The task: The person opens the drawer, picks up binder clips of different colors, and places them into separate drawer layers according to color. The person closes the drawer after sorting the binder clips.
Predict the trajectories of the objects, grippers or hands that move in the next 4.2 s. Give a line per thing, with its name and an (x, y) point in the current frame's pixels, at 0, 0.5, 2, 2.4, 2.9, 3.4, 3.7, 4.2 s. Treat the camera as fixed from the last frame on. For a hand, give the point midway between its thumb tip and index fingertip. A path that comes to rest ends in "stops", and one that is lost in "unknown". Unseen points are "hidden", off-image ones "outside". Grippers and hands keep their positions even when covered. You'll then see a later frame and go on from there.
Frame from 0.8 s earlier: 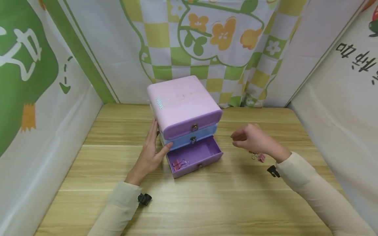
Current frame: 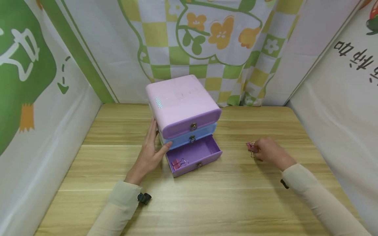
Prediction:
large pink binder clip: (253, 148) (251, 148) (241, 138) (223, 137) (199, 147) (191, 154) (188, 158) (188, 159)
right hand: (249, 152) (247, 147) (236, 138) (220, 137) (200, 144) (192, 149) (188, 153) (190, 156)

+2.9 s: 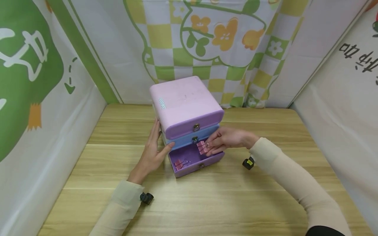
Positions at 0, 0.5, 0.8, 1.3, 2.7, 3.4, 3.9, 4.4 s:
large pink binder clip: (202, 147) (194, 154) (191, 158) stops
small pink binder clip: (249, 146) (249, 146) (249, 146) (249, 146) (249, 146) (249, 146) (244, 144) (232, 139)
right hand: (202, 145) (194, 150) (190, 154) (192, 156) (242, 134) (245, 144) (240, 140) (229, 137)

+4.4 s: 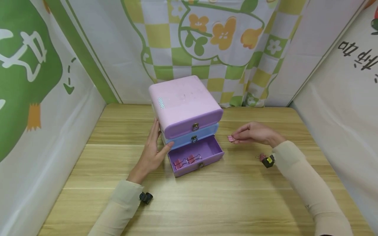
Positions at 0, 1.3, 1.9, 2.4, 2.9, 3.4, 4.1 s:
small pink binder clip: (232, 138) (202, 156) (199, 157) stops
pink binder clip: (262, 157) (262, 157) (262, 157) (262, 157) (262, 157) (262, 158) (243, 145)
right hand: (228, 136) (198, 151) (202, 149) (224, 137) (251, 146) (254, 155) (237, 143)

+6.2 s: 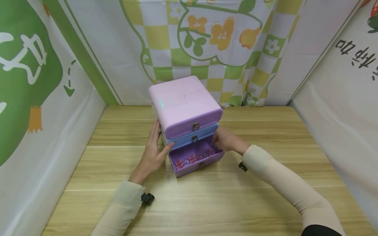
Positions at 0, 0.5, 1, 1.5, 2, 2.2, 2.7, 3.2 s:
purple bottom drawer: (197, 159) (197, 159) (197, 159) (197, 159) (197, 158) (197, 157) (194, 153) (192, 149)
right hand: (211, 146) (216, 140) (214, 163) (200, 170) (196, 170) (196, 168) (194, 159) (190, 152)

